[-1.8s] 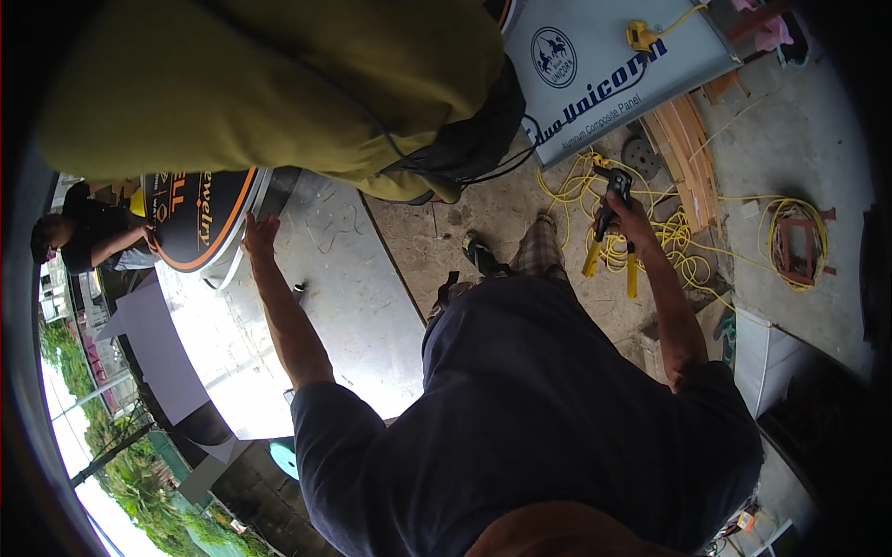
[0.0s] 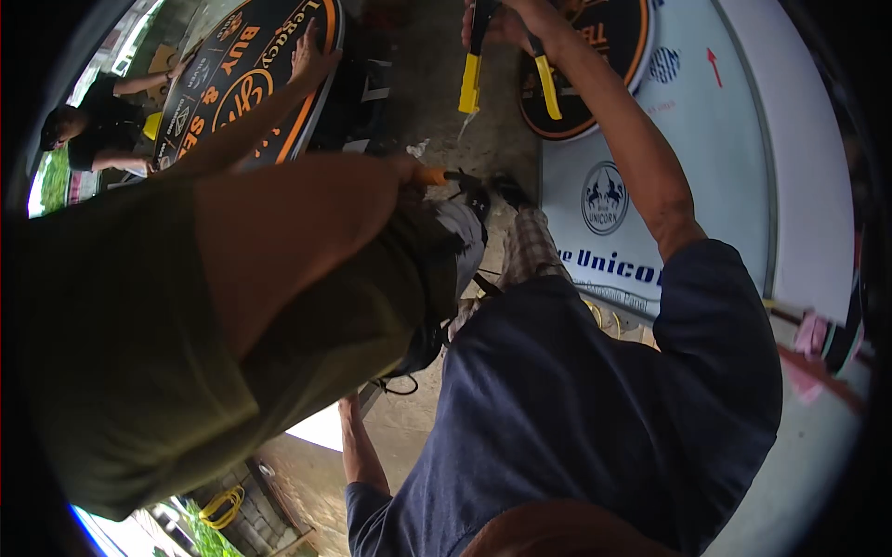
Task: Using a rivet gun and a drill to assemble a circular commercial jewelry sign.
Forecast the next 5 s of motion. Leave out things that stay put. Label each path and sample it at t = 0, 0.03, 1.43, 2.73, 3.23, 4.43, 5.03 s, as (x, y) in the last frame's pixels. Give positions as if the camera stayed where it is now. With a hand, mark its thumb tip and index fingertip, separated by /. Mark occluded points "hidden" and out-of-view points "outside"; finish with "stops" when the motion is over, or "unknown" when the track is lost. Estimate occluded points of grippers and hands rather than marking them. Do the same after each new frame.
black rivet gun with yellow handles: (502, 28) (493, 26) (388, 74) (380, 78) stops
left hand: (344, 126)/(323, 95) (350, 57)/(329, 25) (337, 61)/(331, 30) (333, 67)/(325, 37) (355, 99)/(317, 94) (378, 134)/(363, 137) (437, 115)/(359, 134)
right hand: outside/(476, 3) outside/(458, 3) (375, 78)/(375, 86) (367, 82)/(366, 81) (363, 75)/(363, 85) (391, 67)/(399, 87) (373, 88)/(362, 91)

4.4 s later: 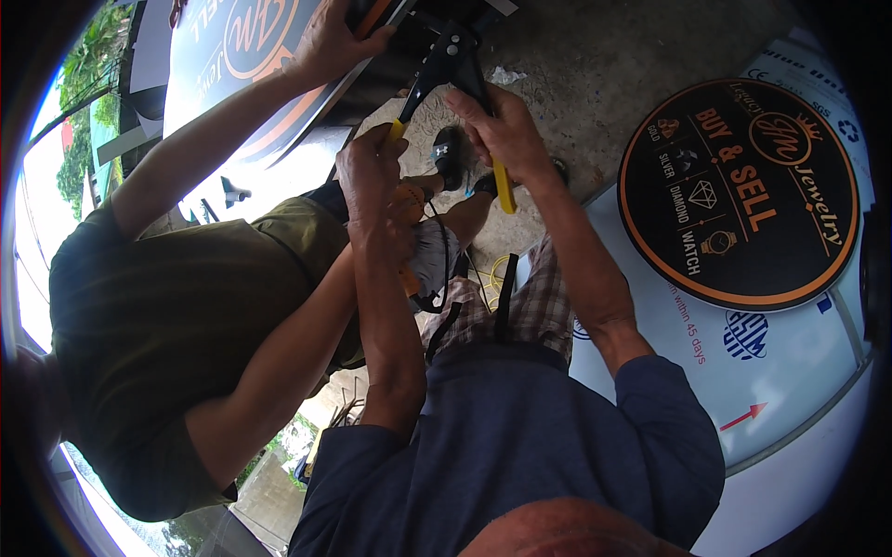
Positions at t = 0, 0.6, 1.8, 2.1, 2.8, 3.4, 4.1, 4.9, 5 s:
black rivet gun with yellow handles: (449, 77) (437, 77) (451, 74) (439, 77) (427, 82) (523, 119) (618, 238) (484, 355) (462, 367)
left hand: (402, 142)/(389, 127) (469, 189)/(377, 136) (399, 143)/(387, 133) (435, 154)/(383, 140) (418, 164)/(385, 133) (492, 191)/(469, 158) (520, 344)/(529, 321) (312, 343)/(319, 336) (292, 320)/(295, 313)
right hand: (451, 98)/(456, 114) (407, 114)/(405, 90) (475, 101)/(461, 109) (411, 108)/(415, 95) (384, 92)/(393, 108) (481, 116)/(487, 133) (591, 235)/(589, 248) (486, 377)/(501, 374) (465, 386)/(478, 380)

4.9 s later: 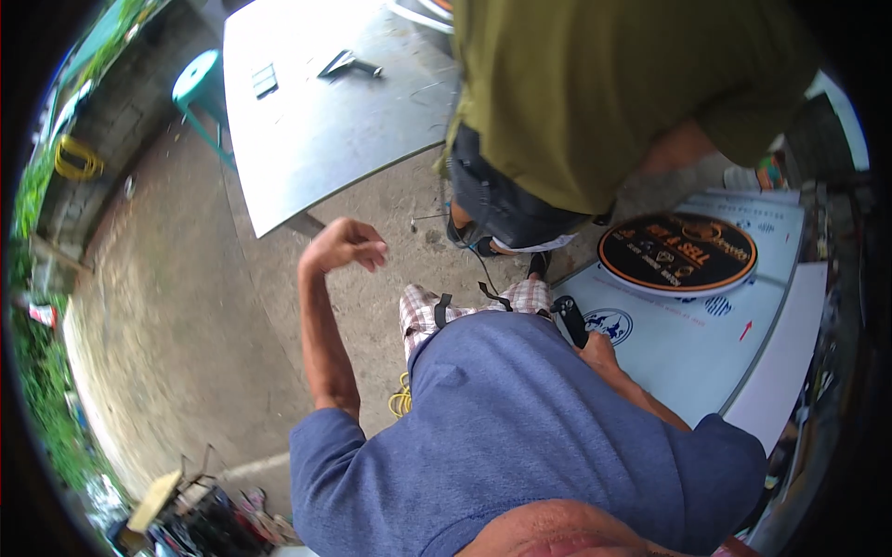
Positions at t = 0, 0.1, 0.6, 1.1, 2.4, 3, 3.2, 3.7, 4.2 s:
black rivet gun with yellow handles: (573, 322) (563, 326) (447, 221) (371, 92) (349, 165) (355, 172) (350, 167) (312, 131) (304, 109)
small silver rivet: hidden hidden hidden hidden (297, 129) (302, 130) (303, 130) (298, 84) (301, 61)
left hand: (386, 245)/(380, 253) (331, 221)/(328, 222) (308, 212)/(284, 191) (308, 218)/(287, 194) (296, 140)/(290, 135) (304, 130)/(302, 130) (296, 129)/(297, 129) (287, 85)/(298, 88) (290, 61)/(301, 65)
right hand: (574, 347)/(584, 345) (567, 347)/(578, 340) (427, 250)/(451, 252) (380, 115)/(379, 109) (348, 171)/(371, 174) (352, 182)/(370, 189) (352, 177)/(377, 176) (306, 142)/(314, 147) (292, 117)/(310, 119)

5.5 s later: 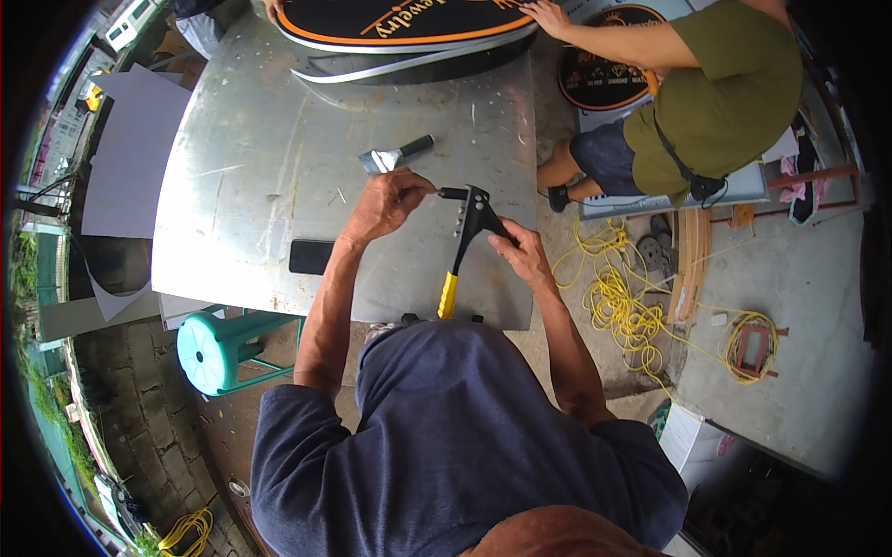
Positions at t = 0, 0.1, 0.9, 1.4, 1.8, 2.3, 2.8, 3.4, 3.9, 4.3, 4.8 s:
black rivet gun with yellow handles: (475, 226) (477, 221) (470, 220) (479, 214) (490, 209) (494, 233) (477, 229) (485, 228) stops
small silver rivet: (433, 192) (436, 190) (450, 174) (459, 163) (481, 156) (489, 190) (465, 194) stops
curved metal sign rim strip: (376, 74) (376, 74) (376, 74) (376, 74) (376, 74) (376, 74) (372, 76) (352, 62) stops
left hand: (421, 194)/(430, 191) (427, 191)/(434, 180) (447, 172)/(445, 178) (469, 184)/(460, 168) (465, 242)/(457, 222) (477, 257)/(470, 249) (369, 70)/(376, 84) (363, 53)/(359, 59) stops
right hand: (491, 238)/(491, 223) (492, 234)/(491, 221) (481, 238)/(477, 235) (494, 226)/(478, 227) (508, 217)/(492, 214) (502, 212)/(501, 225) (476, 214)/(496, 225) (502, 202)/(512, 210) (524, 193)/(535, 200) (522, 191)/(527, 199) (521, 197)/(526, 203)

